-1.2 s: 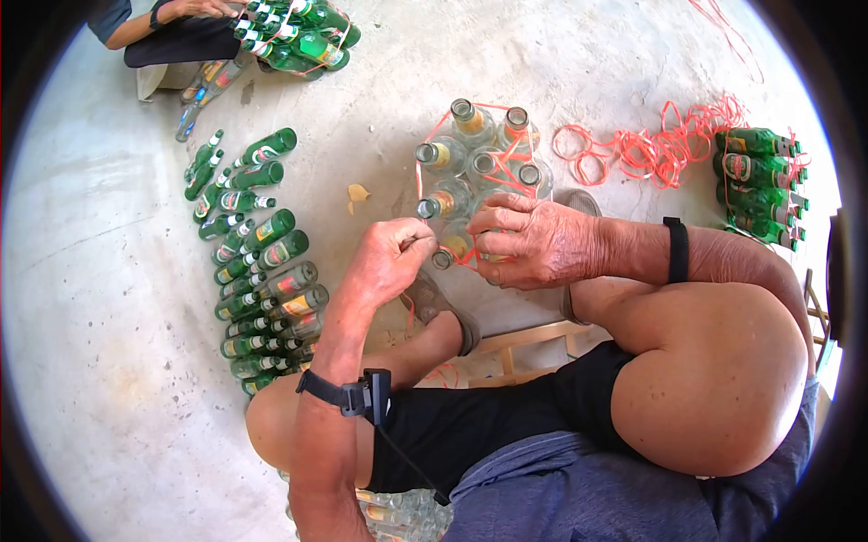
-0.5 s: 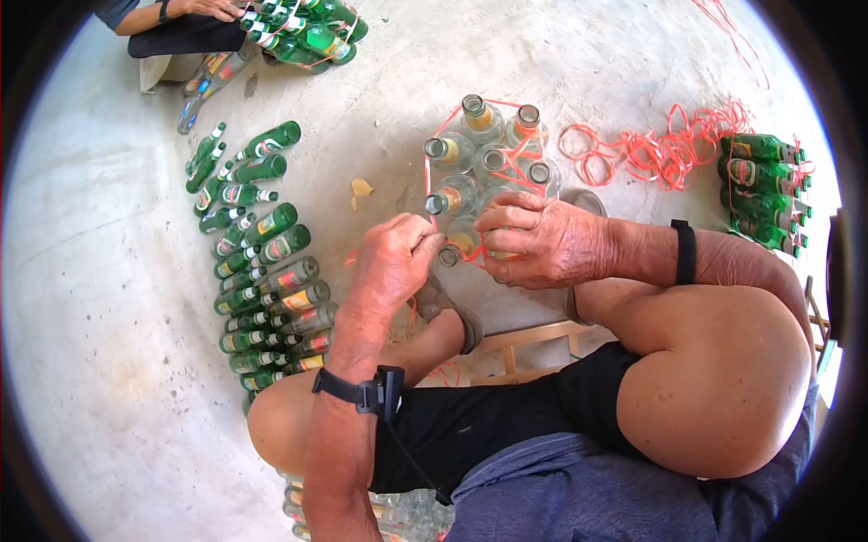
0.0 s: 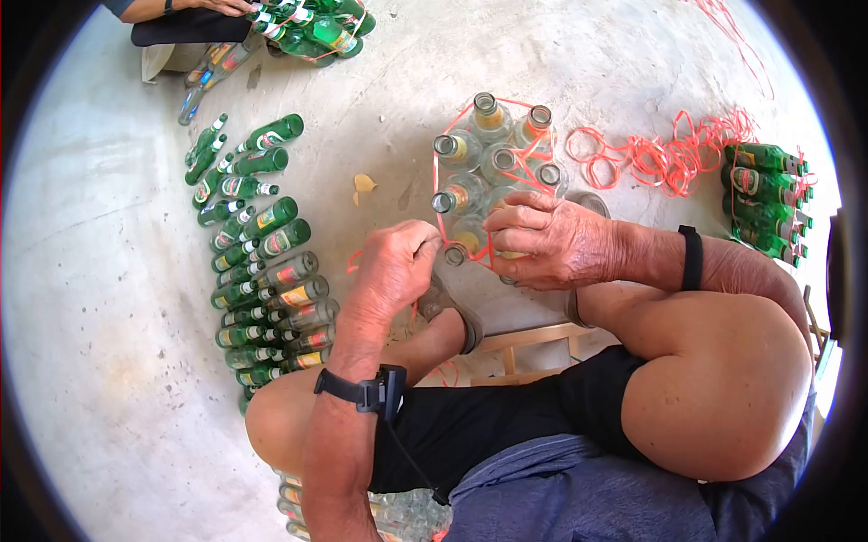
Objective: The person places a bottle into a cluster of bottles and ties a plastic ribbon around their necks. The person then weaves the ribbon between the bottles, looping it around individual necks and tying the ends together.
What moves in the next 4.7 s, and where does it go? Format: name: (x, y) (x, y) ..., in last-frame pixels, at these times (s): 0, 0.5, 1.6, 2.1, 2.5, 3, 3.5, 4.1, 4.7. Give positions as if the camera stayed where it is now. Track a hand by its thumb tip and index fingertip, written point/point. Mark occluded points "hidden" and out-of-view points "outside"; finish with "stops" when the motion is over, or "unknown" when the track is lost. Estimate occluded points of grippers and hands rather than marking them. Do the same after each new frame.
red plastic ribbon: (469, 253) (470, 253) (453, 231) (455, 230) (455, 235) (452, 234) (456, 237) (463, 238) (473, 235)
left hand: (434, 239)/(434, 240) (436, 241)/(439, 239) (452, 222)/(448, 223) (457, 223)/(452, 220) (453, 226)/(450, 225) (451, 225)/(458, 229) (443, 233)/(457, 234) (453, 238)/(457, 240) (458, 236)/(465, 234)
right hand: (529, 274)/(504, 264) (530, 274)/(500, 263) (477, 240)/(456, 236) (473, 238)/(469, 232) (478, 238)/(474, 231) (466, 239)/(470, 232) (472, 240)/(486, 227) (481, 236)/(493, 225) (494, 232)/(509, 224)

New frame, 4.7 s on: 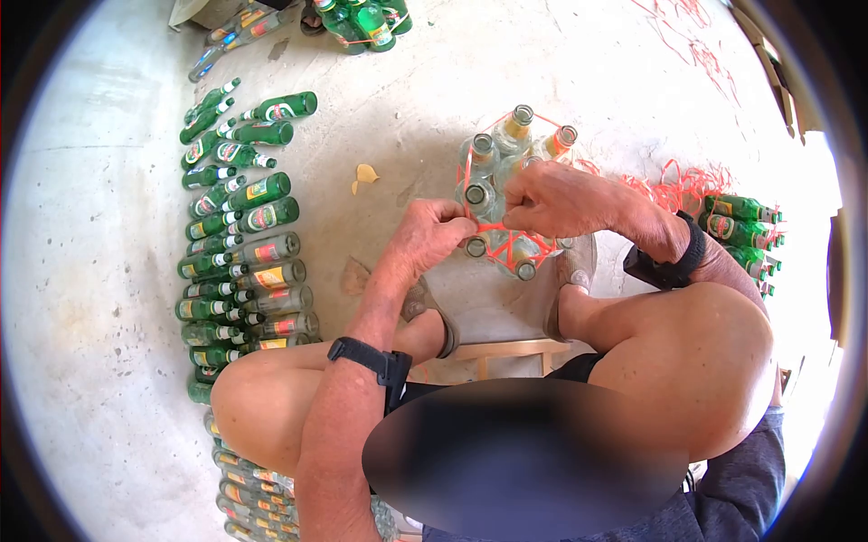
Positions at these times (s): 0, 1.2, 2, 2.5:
right hand: (515, 223)/(526, 220) (528, 218)/(528, 213) (519, 200)/(524, 198) (530, 200)/(533, 203)

